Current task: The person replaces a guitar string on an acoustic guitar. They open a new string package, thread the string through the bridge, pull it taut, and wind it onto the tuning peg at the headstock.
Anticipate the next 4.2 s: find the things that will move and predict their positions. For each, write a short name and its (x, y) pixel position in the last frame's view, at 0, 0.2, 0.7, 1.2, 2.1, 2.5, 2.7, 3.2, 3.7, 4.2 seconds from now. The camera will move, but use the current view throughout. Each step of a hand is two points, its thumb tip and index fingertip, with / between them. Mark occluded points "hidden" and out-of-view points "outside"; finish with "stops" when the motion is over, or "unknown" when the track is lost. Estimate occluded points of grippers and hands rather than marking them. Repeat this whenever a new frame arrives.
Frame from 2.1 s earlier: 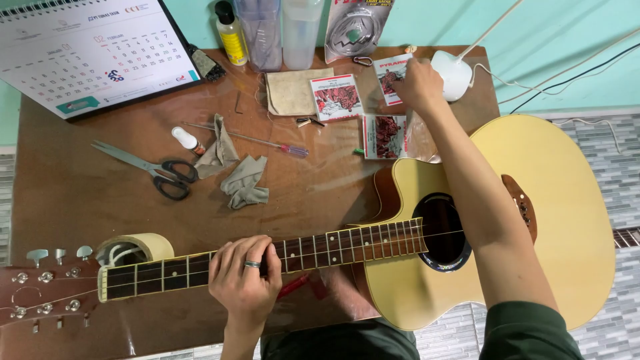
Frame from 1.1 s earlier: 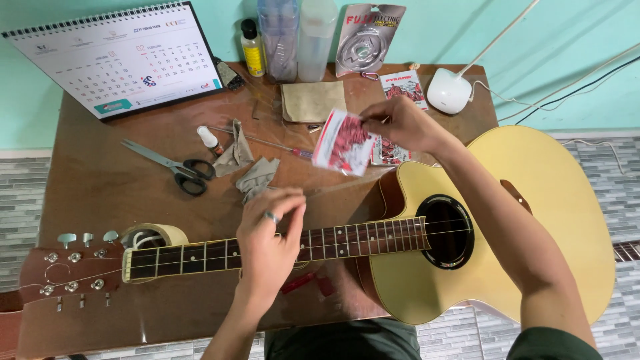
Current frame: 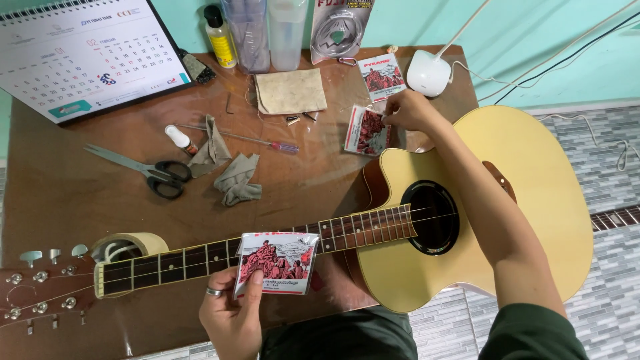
red and white string packet: (276, 263) (265, 263) (224, 271) (227, 294) (339, 337) outside outside outside outside outside
red and white string packet: (368, 131) (370, 110) (375, 299) (310, 291) (301, 277) stops
left hand: (258, 274)/(248, 271) (247, 276)/(236, 274) (214, 287)/(192, 291) (218, 313)/(210, 304) outside outside outside outside outside outside
right hand: (384, 122)/(388, 118) (396, 112)/(397, 109) (419, 299)/(417, 289) (331, 304)/(329, 294) (359, 356)/(357, 349) outside outside/(404, 358) outside outside outside/(399, 333)

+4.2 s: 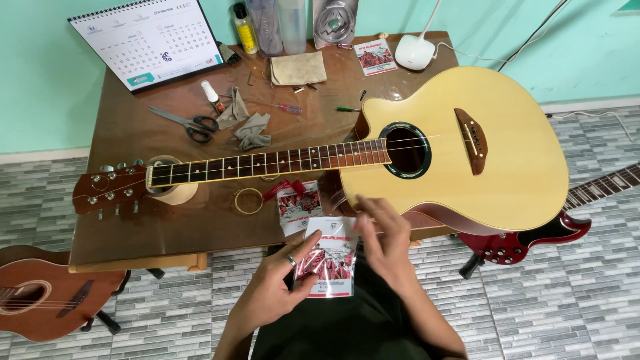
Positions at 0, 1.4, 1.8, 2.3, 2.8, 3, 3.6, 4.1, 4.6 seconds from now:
red and white string packet: (327, 258) (311, 75) (318, 60) (308, 67) (345, 76) (365, 81) stops
thin guitar string with orange tag: hidden (388, 170) (388, 170) (391, 171) (390, 171) (391, 171) (359, 205) (339, 212) (328, 216)
left hand: (317, 278)/(319, 233) (316, 68)/(312, 65) (320, 66)/(321, 63) (312, 68)/(312, 65) (345, 46)/(309, 29) (347, 49)/(329, 33) (332, 202)/(332, 188) (334, 227)/(333, 223) (322, 225)/(328, 217)
right hand: (362, 216)/(355, 196) (400, 179)/(397, 171) (399, 178)/(396, 172) (398, 178)/(397, 170) (400, 178)/(397, 171) (403, 178)/(398, 172) (374, 203)/(371, 196) (350, 212)/(346, 199) (326, 226)/(328, 221)

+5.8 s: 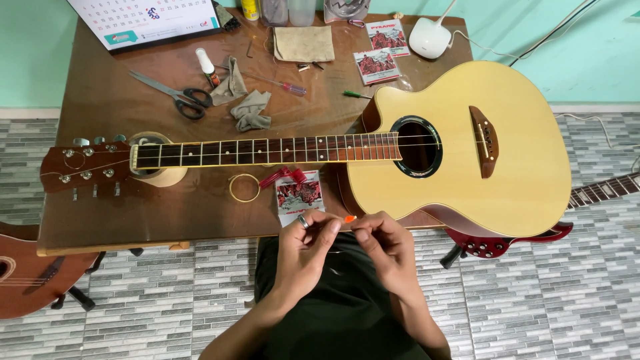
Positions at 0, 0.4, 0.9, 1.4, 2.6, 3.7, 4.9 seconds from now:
thin guitar string with orange tag: (346, 224) (353, 229) (349, 232) (356, 232) (359, 243) (359, 256) (360, 254)
left hand: (338, 224)/(342, 225) (346, 234)/(348, 239) (351, 244)/(350, 229) (349, 239)/(350, 236) (349, 244)/(352, 238) (357, 264)/(358, 247) (356, 256)/(354, 253)
right hand: (359, 232)/(355, 230) (358, 233)/(355, 231) (356, 233)/(353, 233) (366, 231)/(363, 233) (360, 247)/(361, 240) (367, 262)/(367, 255) (359, 259)/(364, 247)

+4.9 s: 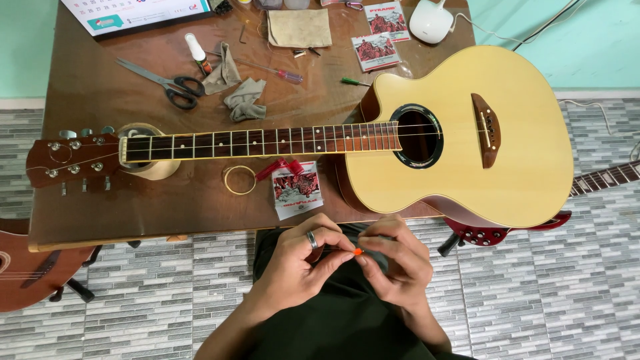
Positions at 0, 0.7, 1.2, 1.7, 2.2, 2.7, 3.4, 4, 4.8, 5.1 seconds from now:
thin guitar string with orange tag: (358, 251) (354, 246) (351, 245) (362, 231) (365, 223) (436, 124) (433, 113) (431, 117) (390, 147) (413, 118)
small black bridge pin: (314, 51) (314, 51) (314, 51) (314, 51) (314, 51) (314, 51) (314, 51) (314, 51) (406, 85) (445, 99)
left hand: (353, 253)/(352, 249) (346, 246)/(347, 243) (344, 244)/(344, 244) (349, 243)/(352, 240) (360, 228)/(357, 224) (388, 163)/(394, 131) (391, 128)/(396, 112) (392, 139)/(398, 121) (393, 184)/(395, 152) (382, 144)/(382, 132)
right hand: (358, 256)/(362, 243) (353, 248)/(358, 248) (350, 245)/(355, 246) (367, 235)/(369, 231) (369, 226)/(365, 220) (492, 119)/(495, 113) (492, 116)/(495, 114) (534, 99)/(529, 90) (325, 46)/(321, 36) (488, 39)/(485, 24)

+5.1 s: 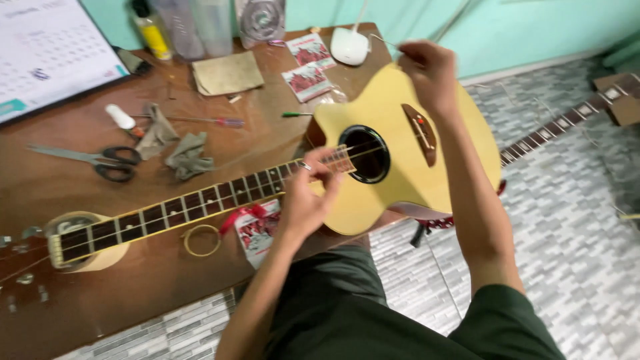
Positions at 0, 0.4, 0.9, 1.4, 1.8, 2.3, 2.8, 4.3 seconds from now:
thin guitar string with orange tag: (360, 145) (368, 147) (368, 151) (350, 152) (322, 159) (322, 157) (317, 161) (166, 231)
small black bridge pin: (383, 116) (431, 123) (426, 120) (423, 122) stops
left hand: (339, 175)/(335, 163) (328, 157)/(326, 137) (334, 165)/(332, 146) (307, 166)/(310, 156) (263, 171)/(265, 169) (256, 170)/(253, 168) (251, 177)/(250, 179) (91, 255)/(115, 247)
right hand: (402, 61)/(397, 49) (429, 120)/(434, 116) (427, 119)/(429, 113) (433, 128)/(423, 120) (432, 130)/(419, 121) (427, 122)/(429, 119) (423, 124)/(429, 124) (194, 241)/(189, 233)

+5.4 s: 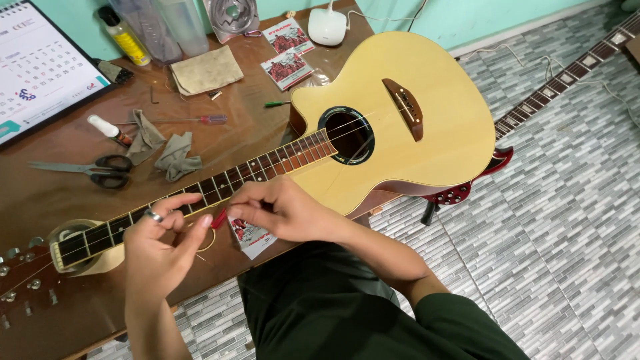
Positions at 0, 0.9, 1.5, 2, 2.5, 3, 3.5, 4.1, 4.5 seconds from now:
thin guitar string with orange tag: (218, 212) (288, 247) (285, 246) (295, 240) (287, 246) (298, 241) (299, 243) (300, 240) (303, 239)
left hand: (205, 218)/(201, 200) (283, 256)/(285, 246) (280, 256)/(284, 242) (257, 246)/(275, 241) (278, 249)/(290, 241) (292, 251)/(292, 239) (283, 245)/(295, 245) (297, 255)/(297, 250) (287, 263)/(284, 227)
right hand: (232, 216)/(226, 217) (289, 260)/(281, 243) (300, 245)/(288, 243) (311, 234)/(312, 238) (292, 251)/(288, 249) (308, 239)/(310, 246) (310, 240)/(311, 246) (309, 233)/(308, 236) (307, 234)/(309, 237)

